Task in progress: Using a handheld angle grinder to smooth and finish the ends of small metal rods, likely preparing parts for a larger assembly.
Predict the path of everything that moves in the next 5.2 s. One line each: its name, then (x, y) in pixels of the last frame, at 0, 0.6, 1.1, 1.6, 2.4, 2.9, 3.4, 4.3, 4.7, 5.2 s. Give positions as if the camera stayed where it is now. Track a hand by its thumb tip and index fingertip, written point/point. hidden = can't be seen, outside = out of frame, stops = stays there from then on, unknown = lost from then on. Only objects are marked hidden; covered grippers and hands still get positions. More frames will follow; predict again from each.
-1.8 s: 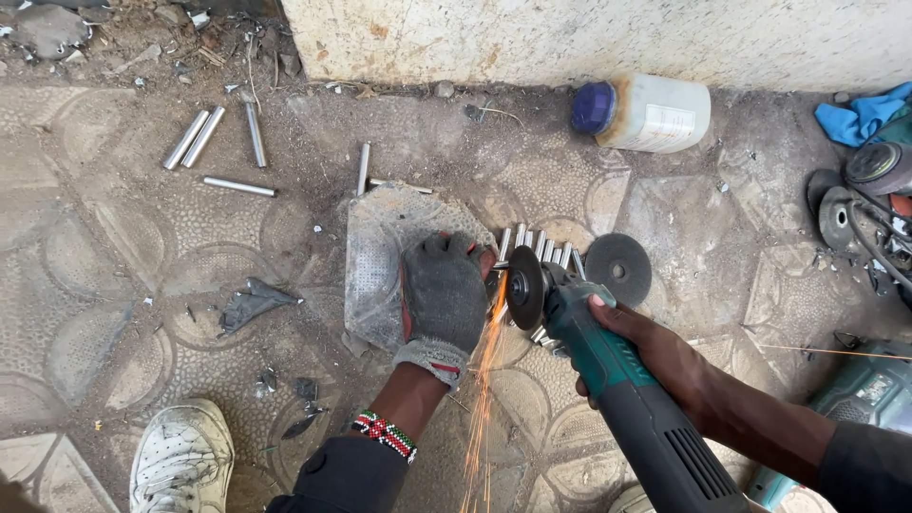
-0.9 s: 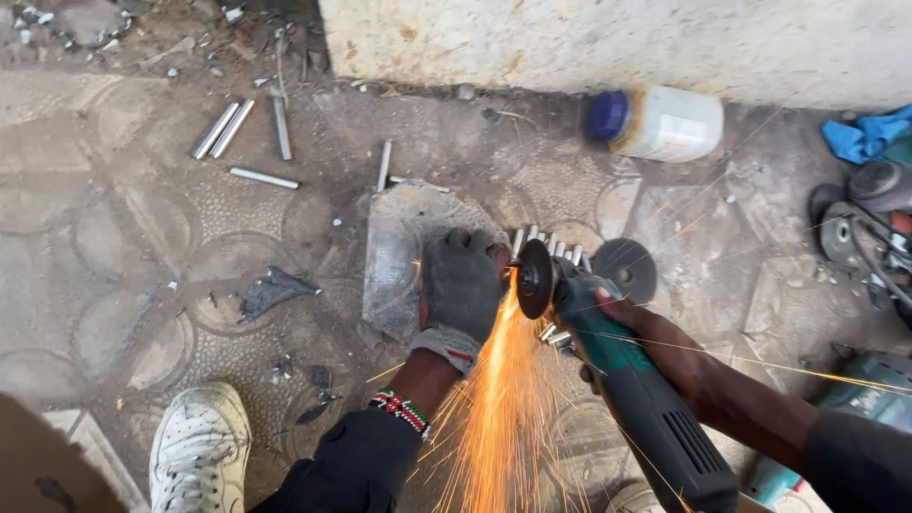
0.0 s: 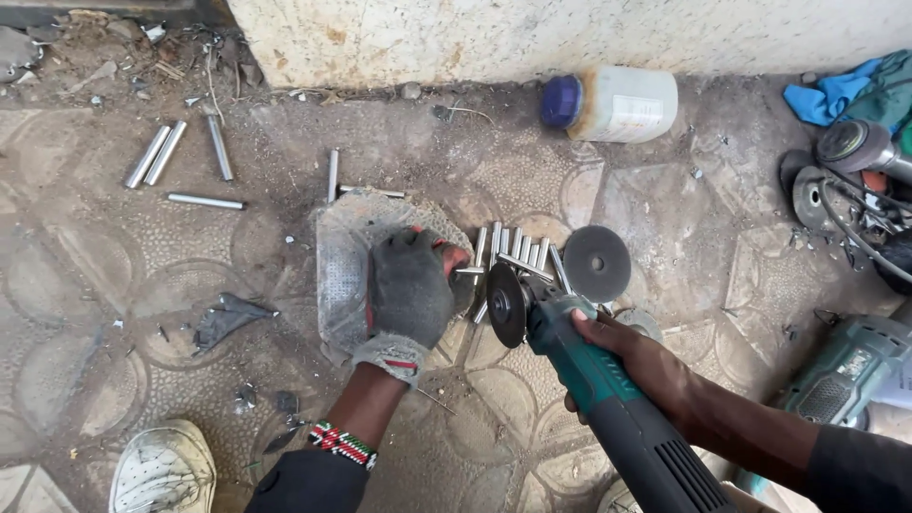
teal and black angle grinder: (601, 390) (589, 382) (590, 377) (595, 375) (602, 373) (617, 370) (639, 390) (628, 393) (616, 396) (601, 394)
small steel rod: (467, 271) (473, 270) (474, 271) (475, 272) (472, 273) (467, 282) (462, 290) (457, 277) stops
left hand: (439, 266)/(458, 263) (434, 278)/(460, 267) (462, 285)/(457, 276) (461, 281)/(460, 274) (480, 259)/(457, 267) (464, 281)/(445, 261) (458, 267)/(434, 265) (433, 282)/(460, 262) (450, 275)/(449, 264) (463, 280)/(455, 272)
right hand: (574, 311)/(557, 334) (565, 307)/(547, 351) (564, 303)/(546, 350) (559, 301)/(547, 323) (553, 299)/(552, 300) (576, 301)/(569, 308) (592, 312)/(590, 309) (588, 310)/(582, 303) (572, 312)/(578, 302) (560, 298)/(565, 297)

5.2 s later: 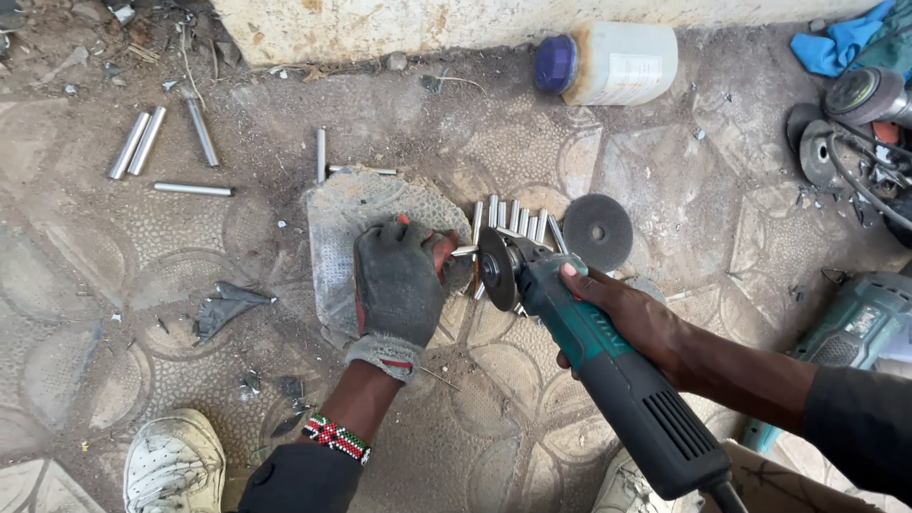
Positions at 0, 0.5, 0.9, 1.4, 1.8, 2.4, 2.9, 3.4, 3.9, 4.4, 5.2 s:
teal and black angle grinder: (606, 362) (629, 351) (676, 330) (652, 335) (636, 323) (631, 333) (623, 349) (697, 299) (565, 371) (545, 385) (543, 390)
small steel rod: (462, 251) (473, 234) (520, 240) stops
small steel rod: (321, 154) (321, 154) (321, 154) (339, 134) (356, 116) (454, 220) (465, 244) (451, 260) (458, 250) (477, 247) (475, 241)
left hand: (460, 254)/(453, 247) (459, 257)/(449, 201) (481, 201)/(484, 189) (309, 156)/(302, 140) (349, 126)/(361, 117) (446, 218)/(459, 205) (462, 254)/(471, 226) (447, 265)/(460, 253) (451, 255)/(457, 252) (463, 252)/(488, 231) (460, 240)/(484, 205)
right hand: (560, 267)/(566, 267) (597, 274)/(579, 317) (664, 260)/(637, 304) (646, 273)/(623, 300) (630, 266)/(611, 290) (614, 274)/(593, 289) (585, 275)/(571, 265) (639, 243)/(638, 191) (599, 331)/(562, 297) (560, 360)/(550, 320) (546, 343)/(560, 305)

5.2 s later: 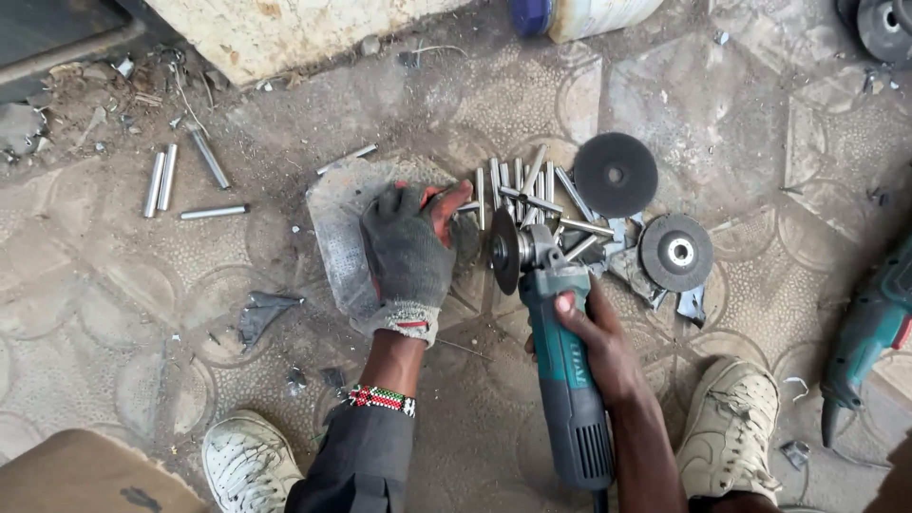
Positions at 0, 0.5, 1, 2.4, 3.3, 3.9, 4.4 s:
teal and black angle grinder: (561, 348) (541, 342) (537, 339) (526, 304) (572, 297) (581, 296) (565, 321)
small steel rod: (465, 208) (461, 208) (459, 211) (451, 210) (448, 198) (447, 187) (451, 210)
left hand: (447, 210)/(463, 169) (462, 216)/(465, 191) (433, 219)/(462, 194) (453, 213)/(449, 198) (438, 220)/(443, 166) (427, 222)/(436, 198) (423, 215)/(443, 197)
right hand: (551, 298)/(571, 258) (534, 300)/(549, 257) (527, 297)/(529, 271) (487, 268)/(514, 226) (575, 257)/(582, 221) (592, 260)/(589, 228) (568, 291)/(574, 243)

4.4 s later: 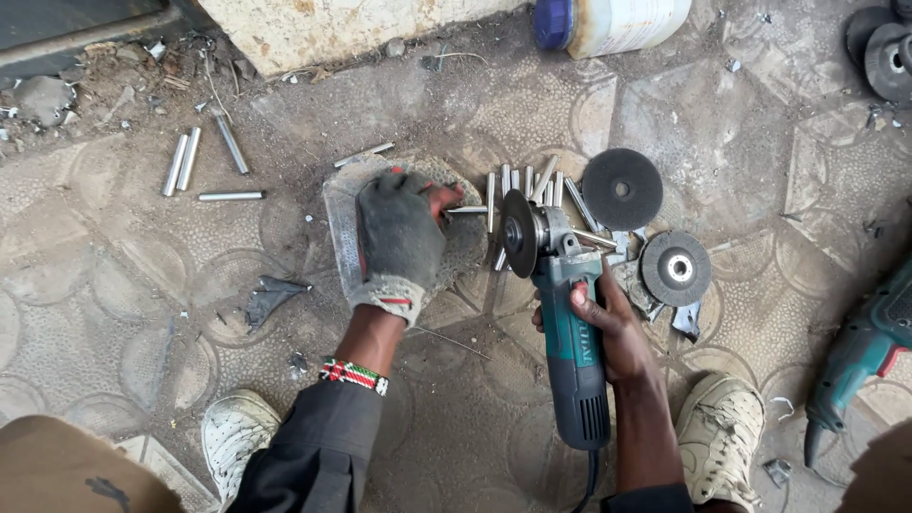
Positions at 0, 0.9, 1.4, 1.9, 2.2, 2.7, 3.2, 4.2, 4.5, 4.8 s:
left hand: (438, 214)/(458, 198) (458, 216)/(470, 186) (445, 219)/(467, 189) (456, 206)/(456, 208) (446, 208)/(443, 211) (448, 215)/(441, 206) (448, 215)/(437, 196) (449, 211)/(442, 209) (445, 214)/(442, 210) (451, 206)/(442, 203)
right hand: (574, 296)/(581, 251) (572, 293)/(570, 255) (574, 291)/(577, 253) (555, 291)/(564, 257) (561, 291)/(570, 255) (561, 291)/(557, 266) (556, 290)/(555, 260) (558, 287)/(557, 258) (549, 284)/(554, 256) (553, 284)/(558, 249)

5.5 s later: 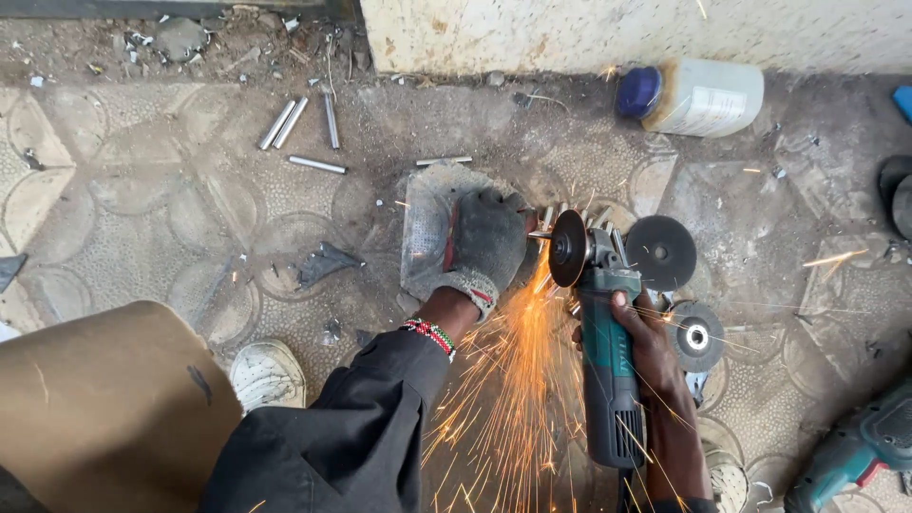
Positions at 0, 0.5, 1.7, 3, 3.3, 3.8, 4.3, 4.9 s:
teal and black angle grinder: (606, 342) (599, 364) (602, 353) (597, 350) (595, 341) (619, 345) (612, 341) (636, 343)
small steel rod: (539, 235) (534, 242) (540, 239) (525, 246) (530, 239) (541, 210) (557, 198) (572, 184)
left hand: (528, 224)/(517, 227) (516, 229)/(514, 232) (511, 223)/(513, 222) (512, 234)/(518, 229) (527, 226)/(526, 230) (538, 212)/(561, 196) (555, 208)/(582, 192) (553, 198)/(576, 171)
right hand: (610, 295)/(615, 269) (611, 321)/(611, 295) (609, 309)/(601, 289) (585, 291)/(612, 269) (593, 300)/(610, 275) (653, 316)/(634, 294) (648, 311)/(620, 297) (680, 325)/(634, 300)

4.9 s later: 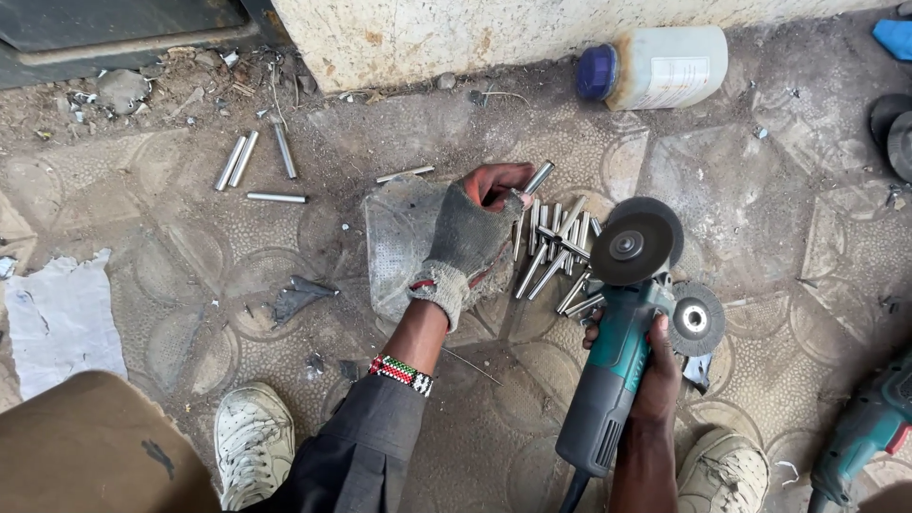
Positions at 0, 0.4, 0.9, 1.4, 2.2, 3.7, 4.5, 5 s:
teal and black angle grinder: (618, 342) (633, 349) (613, 338) (603, 328) (600, 339) (585, 361) (577, 358) (580, 354)
small steel rod: (537, 180) (552, 211) (528, 109) stops
small steel rod: (284, 150) (284, 150) (284, 150) (284, 138) (348, 189) (506, 233) stops
left hand: (509, 202)/(529, 170) (535, 218)/(560, 185) (441, 196)/(452, 137) (288, 156)/(274, 150) (332, 197)/(343, 182) (491, 235)/(512, 221) (491, 223)/(502, 224) (475, 235)/(507, 217)
right hand: (661, 318)/(612, 296) (684, 324)/(633, 298) (663, 320)/(611, 298) (646, 314)/(599, 293) (641, 314)/(586, 305) (589, 309)/(600, 285) (578, 311)/(575, 289) (582, 306)/(572, 296)

